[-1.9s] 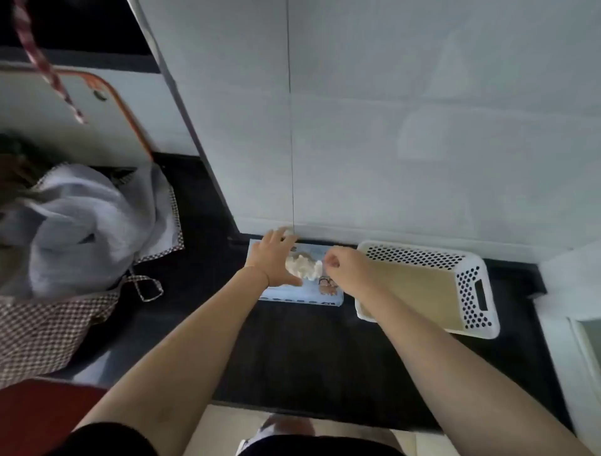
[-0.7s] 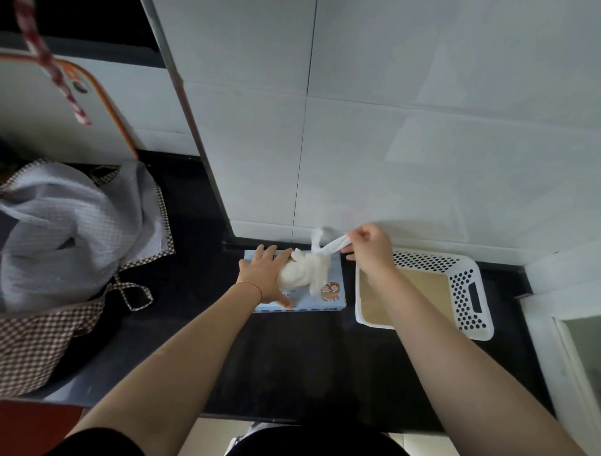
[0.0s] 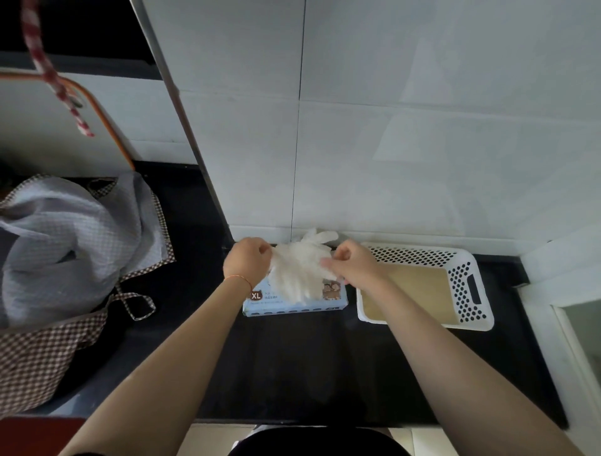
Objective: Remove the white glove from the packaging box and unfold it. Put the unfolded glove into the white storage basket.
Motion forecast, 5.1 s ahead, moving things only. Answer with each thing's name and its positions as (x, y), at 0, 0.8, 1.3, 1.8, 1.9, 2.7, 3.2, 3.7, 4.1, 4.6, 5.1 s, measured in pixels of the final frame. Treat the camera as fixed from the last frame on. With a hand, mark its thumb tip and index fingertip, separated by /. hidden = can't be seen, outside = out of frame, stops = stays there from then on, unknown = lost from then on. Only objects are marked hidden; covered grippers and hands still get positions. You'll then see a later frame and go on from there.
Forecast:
white disposable glove: (300, 263) (303, 239) (317, 237) (350, 275) (361, 272) (393, 264) (395, 253) (401, 289) (421, 290) (431, 293) (432, 291)
left hand: (264, 248)/(270, 254) (282, 215)/(285, 219) (333, 209)/(320, 208) (350, 232)/(362, 216) (348, 233)/(364, 224) (375, 234)/(365, 234) (361, 246)/(343, 251) (375, 263)/(370, 265) (386, 266)/(388, 261) (405, 297)/(398, 277) (388, 290)/(385, 279)
right hand: (321, 259)/(336, 258) (334, 234)/(328, 238) (345, 198)/(348, 205) (341, 234)/(360, 227) (342, 261)/(366, 226) (405, 212)/(420, 218) (426, 216)/(422, 224) (426, 291)/(433, 275) (441, 289)/(426, 282) (444, 294)/(428, 277) (444, 294)/(439, 279)

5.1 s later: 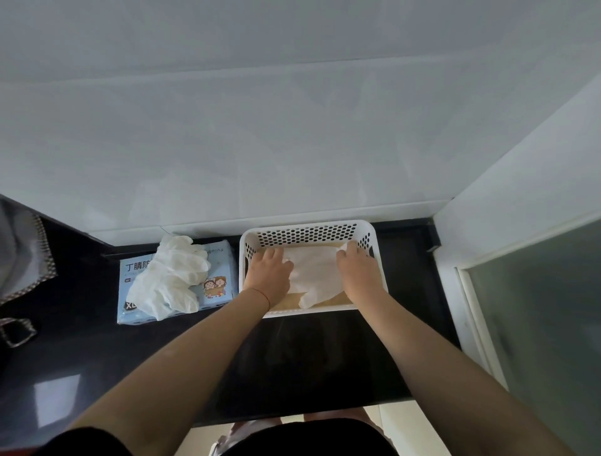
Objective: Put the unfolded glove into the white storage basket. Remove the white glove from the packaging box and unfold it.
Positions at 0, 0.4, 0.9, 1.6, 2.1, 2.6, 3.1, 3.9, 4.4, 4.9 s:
white disposable glove: (315, 274) (307, 276) (275, 297) (275, 297) (275, 297) (275, 297) (275, 297) (275, 297) hidden hidden
white disposable glove: hidden hidden (169, 275) (85, 233) (99, 269) (144, 262) (145, 300) (232, 276) (303, 275) (317, 274)
left hand: (285, 274)/(286, 262) (275, 268)/(275, 268) (179, 266)/(166, 264) (92, 196)/(100, 214) (107, 212)/(131, 206) (135, 239)/(146, 219) (185, 241)/(173, 244) (239, 251)/(237, 253) (292, 255)/(294, 244) (286, 275)/(292, 261)
right hand: (348, 270)/(345, 253) (338, 256)/(332, 247) (217, 259)/(222, 266) (198, 239)/(195, 243) (110, 244)/(134, 245) (197, 222)/(194, 227) (187, 230)/(191, 236) (282, 247)/(286, 236) (342, 265)/(326, 259) (354, 268)/(339, 246)

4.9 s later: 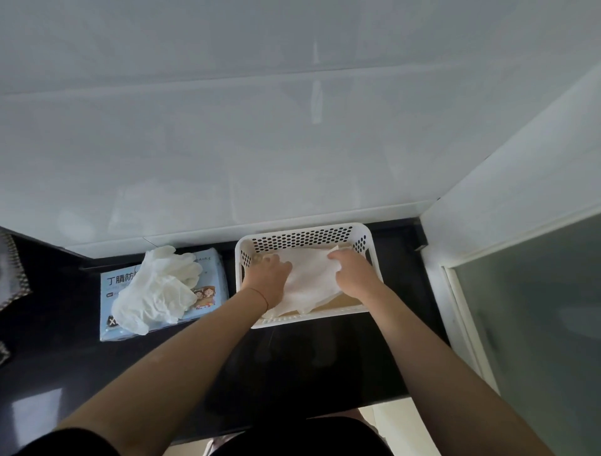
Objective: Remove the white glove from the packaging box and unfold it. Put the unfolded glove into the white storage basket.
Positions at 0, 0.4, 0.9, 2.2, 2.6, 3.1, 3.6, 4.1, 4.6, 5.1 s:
white disposable glove: (309, 279) (313, 279) (310, 279) (279, 300) stops
white disposable glove: hidden hidden hidden (172, 280) (150, 279) (123, 282) (78, 240) (112, 261) (160, 315) (182, 273)
left hand: (277, 281)/(283, 267) (290, 274)/(287, 265) (262, 279)/(265, 269) (171, 281)/(156, 274) (145, 279)/(143, 279) (117, 254)/(107, 276) (38, 229)/(42, 247) (72, 221)/(108, 222) (154, 270)/(173, 231) (188, 279)/(181, 288)
right hand: (345, 271)/(329, 250) (333, 269)/(324, 246) (348, 268)/(341, 264) (187, 296)/(190, 280) (173, 272)/(184, 288) (144, 233)/(158, 248) (164, 242)/(169, 249) (149, 277)/(163, 253) (155, 287)/(159, 267) (182, 231)/(186, 230)

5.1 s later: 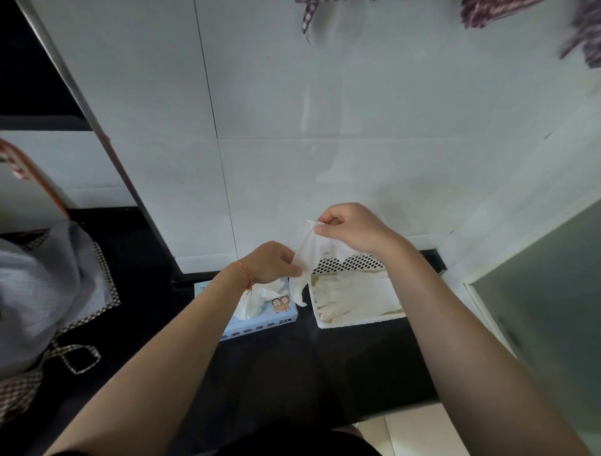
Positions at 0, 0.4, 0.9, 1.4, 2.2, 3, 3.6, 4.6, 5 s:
white disposable glove: (313, 256) (319, 283) (348, 294) (359, 291) (365, 292) (359, 298) stops
white disposable glove: hidden hidden hidden hidden hidden hidden (252, 285) (279, 245) (320, 252)
left hand: (300, 269)/(296, 276) (307, 265)/(300, 274) (334, 273)/(338, 275) (325, 270)/(330, 265) (335, 286)/(332, 284) (331, 257)/(326, 268) (232, 279)/(228, 284) (253, 236)/(261, 235) (300, 247)/(307, 226)
right hand: (316, 227)/(317, 227) (347, 244)/(344, 245) (381, 282)/(369, 276) (391, 284)/(376, 272) (391, 286)/(385, 286) (358, 265)/(357, 268) (276, 295)/(280, 300) (296, 249)/(295, 246) (306, 240)/(321, 251)

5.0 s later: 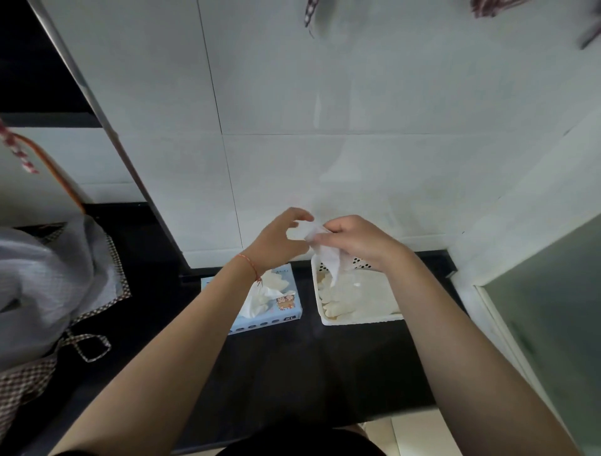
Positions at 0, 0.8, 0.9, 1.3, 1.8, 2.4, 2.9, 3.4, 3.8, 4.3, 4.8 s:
white disposable glove: (324, 249) (325, 272) (322, 280) (345, 283) (365, 287) (364, 282) (372, 282) (373, 287) (374, 288) (371, 289) (368, 289)
left hand: (305, 244)/(311, 222) (316, 253)/(306, 261) (313, 262)/(306, 266) (333, 265)/(331, 255) (338, 267)/(338, 268) (328, 280)/(332, 272) (371, 308)/(347, 302) (347, 289)/(338, 299) (342, 297)/(341, 290) (332, 284)/(333, 287) (330, 284)/(335, 278)
right hand: (310, 236)/(325, 248) (354, 246)/(356, 237) (360, 262)/(361, 251) (371, 288)/(363, 280) (397, 289)/(381, 276) (385, 278)/(374, 266) (380, 271)/(373, 262) (401, 284)/(392, 280) (404, 285)/(394, 277) (397, 285)/(394, 270) (387, 296)/(382, 281)

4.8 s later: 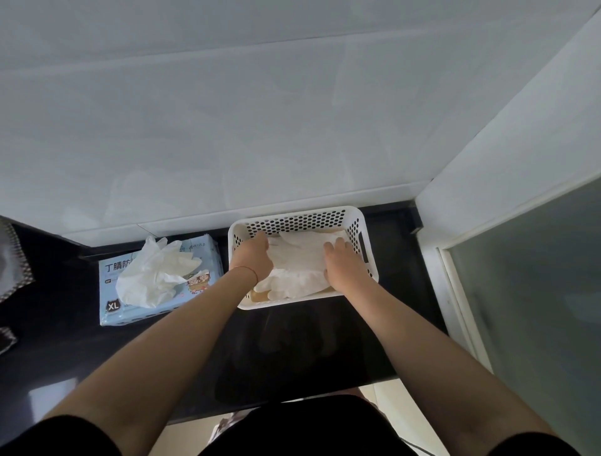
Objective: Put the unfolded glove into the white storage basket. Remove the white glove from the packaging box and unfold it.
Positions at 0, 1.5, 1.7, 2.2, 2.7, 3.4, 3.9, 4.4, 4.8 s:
white disposable glove: hidden hidden hidden hidden hidden hidden (156, 270) (148, 270) (137, 259)
left hand: (256, 257)/(264, 248) (271, 247)/(276, 247) (269, 244)/(276, 248) (281, 250)/(277, 247) (264, 243)/(266, 241) (228, 230)/(222, 236) (137, 275)/(132, 270) (137, 257)/(128, 253) (110, 238)/(117, 249)
right hand: (329, 265)/(327, 246) (326, 242)/(320, 238) (324, 240)/(320, 233) (307, 250)/(311, 242) (316, 234)/(315, 232) (250, 231)/(249, 229) (183, 263)/(185, 269) (168, 243)/(170, 249) (161, 218)/(164, 238)

